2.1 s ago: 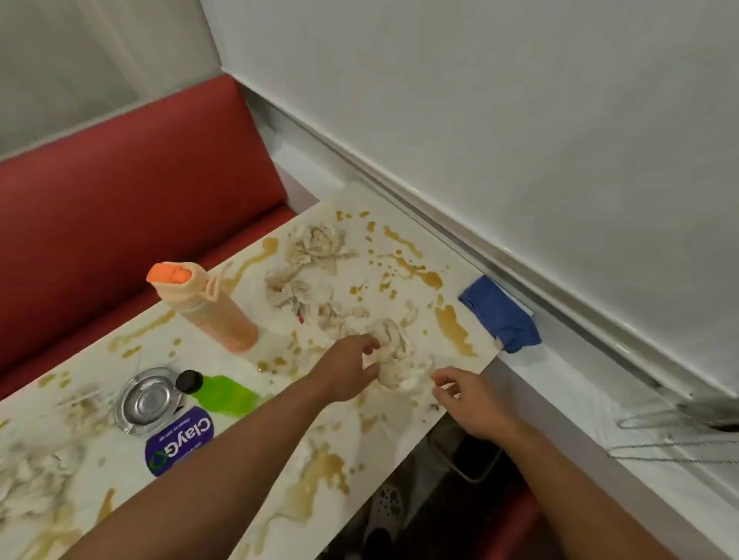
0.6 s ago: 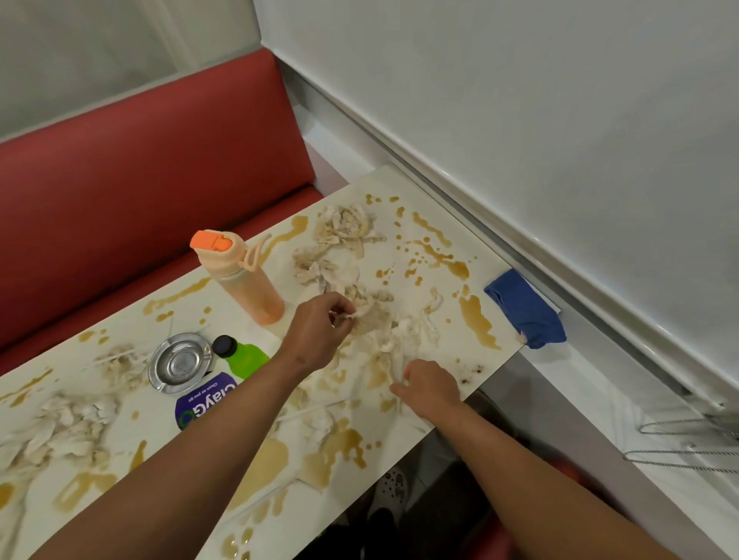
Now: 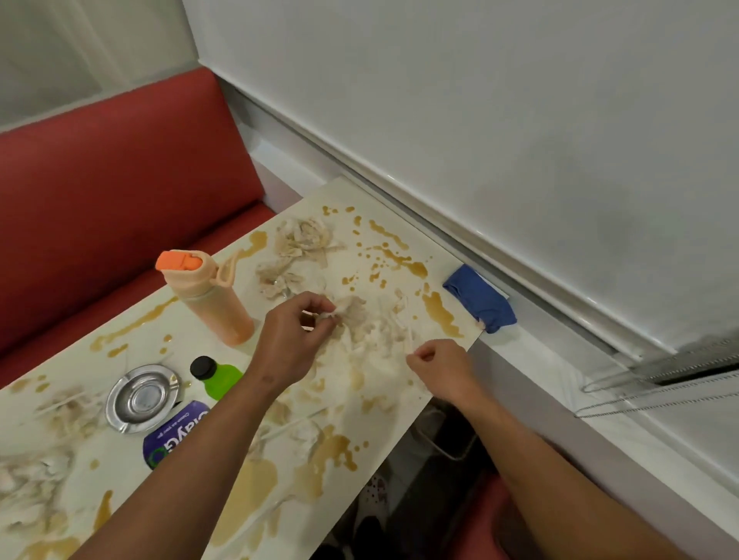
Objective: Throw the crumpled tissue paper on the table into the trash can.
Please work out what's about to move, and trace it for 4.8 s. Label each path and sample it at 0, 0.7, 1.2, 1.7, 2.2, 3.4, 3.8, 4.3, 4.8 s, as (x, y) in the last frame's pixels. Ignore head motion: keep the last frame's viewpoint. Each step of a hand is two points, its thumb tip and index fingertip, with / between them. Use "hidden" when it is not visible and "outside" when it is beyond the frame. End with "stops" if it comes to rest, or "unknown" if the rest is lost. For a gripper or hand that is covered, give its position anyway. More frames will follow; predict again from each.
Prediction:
small crumpled white tissue: (349, 311) (495, 365) (514, 396) (480, 408) hidden hidden hidden hidden hidden
tissue scrap with white straw: (404, 346) (539, 405) (538, 414) (496, 410) hidden hidden hidden hidden hidden
crumpled white tissue wad: (387, 334) (387, 334) (387, 334) (387, 334) (387, 334) (387, 334) (390, 329) (419, 317) (498, 341)
left hand: (334, 316)/(333, 313) (473, 359)/(478, 357) (504, 394)/(507, 392) (472, 408)/(479, 406) (496, 380)/(492, 373) (384, 328)/(376, 315) (382, 330)/(377, 323) (411, 318)/(406, 313) (494, 345)/(487, 336)
right hand: (412, 358)/(419, 375) (535, 411)/(536, 424) (531, 423)/(536, 427) (492, 418)/(492, 420) (507, 404)/(503, 402) (403, 319)/(392, 304) (411, 331)/(397, 328) (433, 321)/(426, 315) (503, 351)/(502, 340)

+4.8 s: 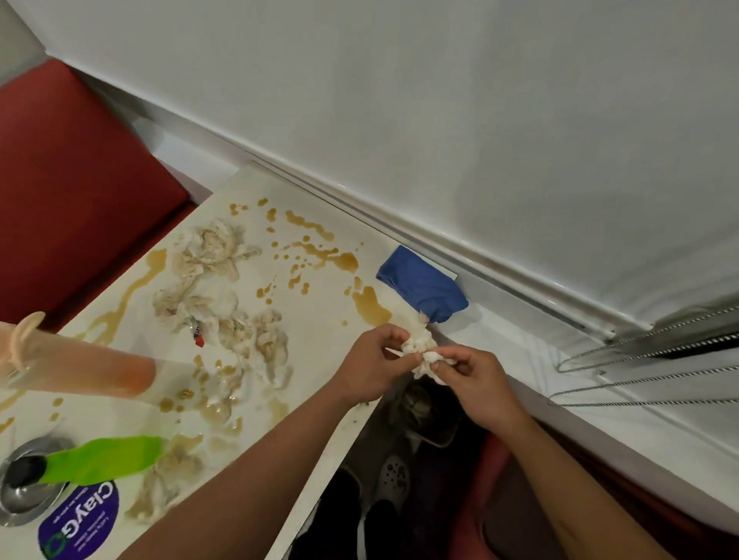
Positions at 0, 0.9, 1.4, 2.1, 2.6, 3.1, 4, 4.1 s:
crumpled white tissue wad: (423, 352) (462, 382) (432, 396) hidden hidden hidden hidden hidden
stained crumpled tissue: (270, 346) (270, 346) (270, 346) (270, 346) (267, 355) (278, 361) (367, 316) (392, 325)
left hand: (420, 356)/(413, 344) (430, 371)/(431, 360) (390, 379)/(393, 372) (255, 391)/(248, 373) (262, 376)/(251, 350) (254, 371)/(254, 368) (320, 316)/(321, 311) (357, 326)/(358, 318)
right hand: (431, 362)/(425, 351) (467, 394)/(467, 382) (462, 399)/(459, 385) (328, 359)/(319, 345) (276, 358)/(260, 341) (294, 356)/(293, 353) (410, 319)/(411, 317) (439, 333)/(439, 332)

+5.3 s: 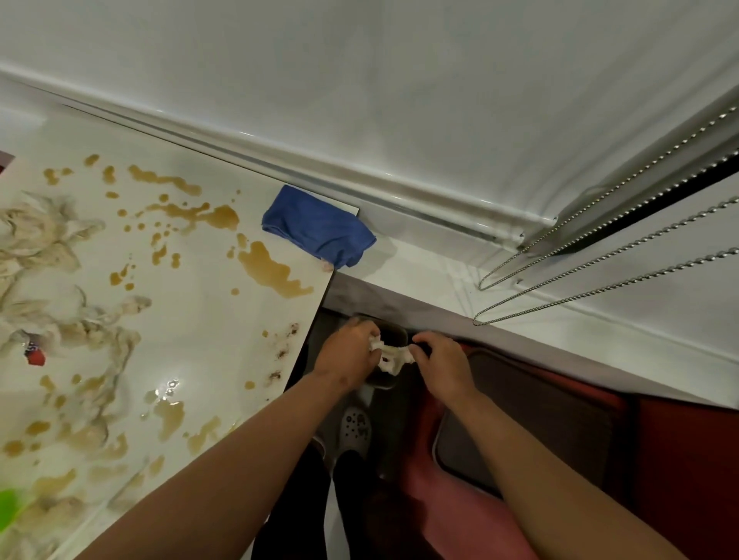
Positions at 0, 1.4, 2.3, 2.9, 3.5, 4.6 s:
ragged white tissue: (102, 338) (102, 338) (160, 334) (199, 270) (341, 284) hidden
small stained tissue scrap: (132, 306) hidden (111, 323) (110, 319) (247, 318) (377, 350)
left hand: (379, 349)/(378, 337) (45, 369)/(31, 348) (94, 343)/(95, 312) (94, 321)/(103, 301) (250, 327)/(257, 297) (379, 354)/(388, 341)
right hand: (410, 348)/(413, 343) (100, 357)/(95, 318) (175, 319)/(173, 320) (206, 266)/(203, 255) (357, 296)/(352, 269) (403, 342)/(402, 322)

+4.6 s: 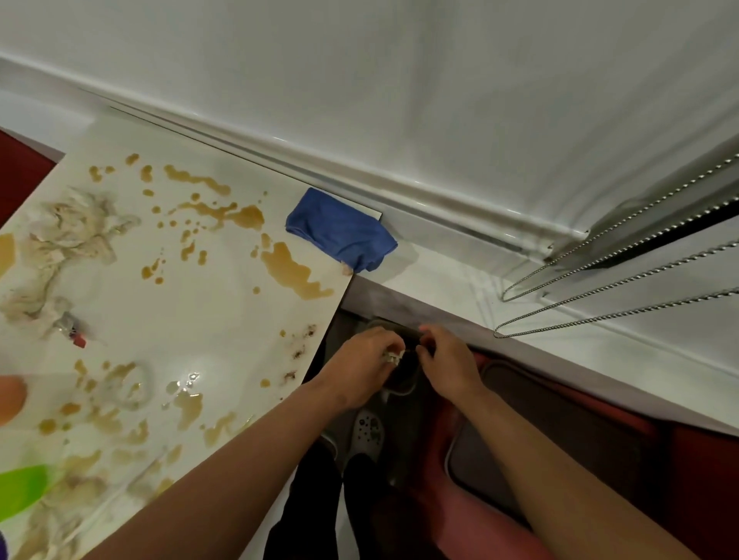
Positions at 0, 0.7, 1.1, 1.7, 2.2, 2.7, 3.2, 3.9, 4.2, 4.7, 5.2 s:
white and red wrapper: (72, 330) (72, 330) (72, 330) (72, 330) (68, 322) (64, 313) (56, 298) (104, 249) (237, 251) (348, 320) (349, 333)
large crumpled stained tissue: (75, 225) (75, 225) (75, 225) (75, 225) (75, 225) (71, 229) (57, 223) (208, 231) (332, 259) (403, 336) (392, 341)
left hand: (394, 362)/(404, 349) (363, 356)/(370, 328) (221, 392)/(216, 362) (81, 334)/(45, 319) (80, 331)/(58, 298) (98, 324)/(90, 318) (47, 333)/(54, 308) (91, 301)/(92, 282) (218, 307)/(213, 301) (322, 352)/(322, 346) (326, 358)/(329, 355)
right hand: (420, 350)/(420, 329) (423, 365)/(416, 352) (317, 346)/(310, 333) (121, 303)/(116, 283) (89, 261)/(80, 229) (102, 252)/(102, 260) (73, 235)/(57, 218) (209, 234)/(189, 206) (361, 274)/(339, 235) (419, 340)/(417, 309) (405, 345)/(405, 324)

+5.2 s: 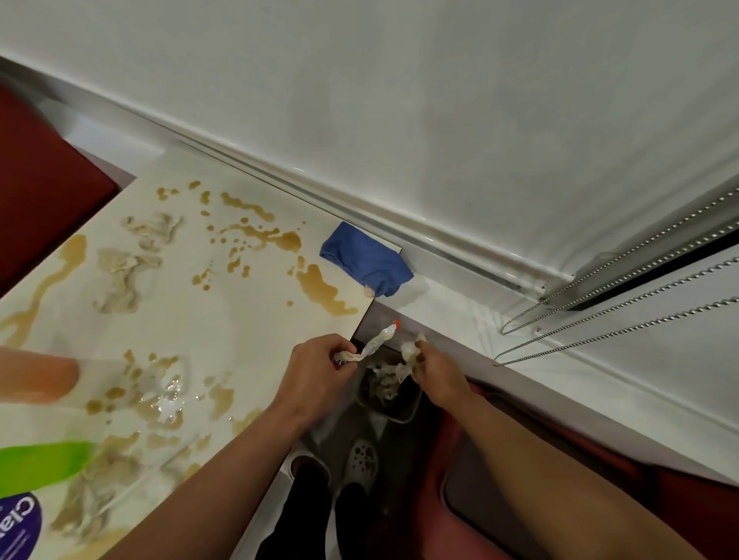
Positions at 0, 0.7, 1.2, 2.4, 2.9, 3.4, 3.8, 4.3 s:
white and red wrapper: (372, 344) (387, 351) (404, 341) (381, 373) hidden hidden hidden hidden
large crumpled stained tissue: (402, 361) (386, 387) (386, 387) hidden hidden hidden hidden hidden
twisted stained tissue: (121, 279) (121, 279) (121, 279) (121, 279) (121, 279) (121, 279) (121, 279) (139, 288)
left hand: (353, 362)/(356, 359) (380, 362)/(376, 321) (361, 347)/(356, 318) (348, 371)/(350, 344) (310, 357)/(308, 327) (165, 310)/(148, 288) (134, 315)/(107, 287) (127, 306)/(136, 301)
right hand: (414, 365)/(414, 347) (386, 366)/(371, 338) (403, 344)/(401, 328) (393, 375)/(390, 370) (364, 335)/(358, 328) (243, 264)/(236, 260) (133, 262)/(120, 253) (134, 264)/(120, 273)

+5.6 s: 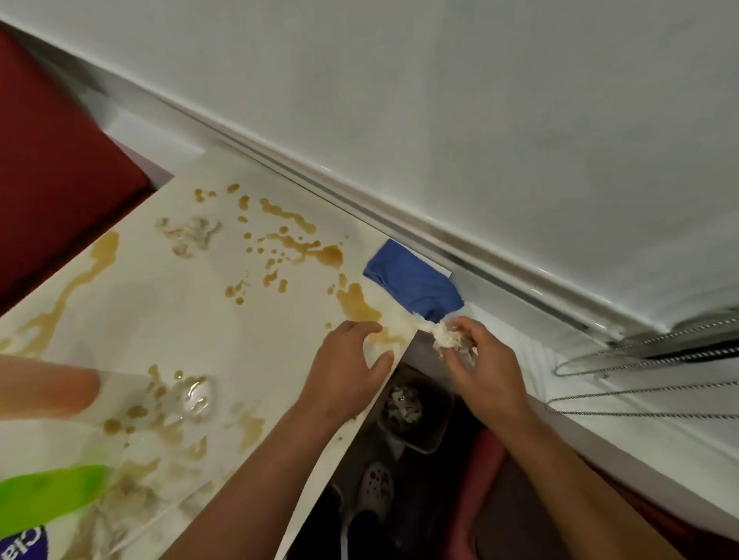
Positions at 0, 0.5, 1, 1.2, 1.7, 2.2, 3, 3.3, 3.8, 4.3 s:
twisted stained tissue: (448, 337) (435, 395) (407, 402) hidden hidden hidden hidden hidden hidden hidden
small tissue scrap: (195, 237) (195, 237) (195, 237) (195, 237) (195, 237) (191, 243) (168, 287) (163, 291) (152, 282) (209, 310)
tiny twisted tissue scrap: (167, 227) (167, 227) (167, 227) (167, 227) (167, 227) (167, 227) (167, 227) (167, 227) (190, 258) (250, 280)
left hand: (392, 350)/(380, 323) (382, 399)/(359, 348) (354, 382)/(337, 341) (307, 356)/(285, 317) (205, 296)/(177, 276) (199, 280)/(174, 266) (157, 291)/(154, 282) (163, 310)/(167, 302) (193, 305)/(166, 279) (210, 307)/(211, 299)
right hand: (444, 348)/(448, 326) (438, 404)/(439, 394) (429, 395)/(426, 385) (407, 359)/(399, 349) (236, 262)/(226, 249) (196, 245)/(190, 233) (155, 279)/(151, 275) (158, 238)/(145, 226) (209, 260)/(194, 265) (256, 279)/(245, 276)

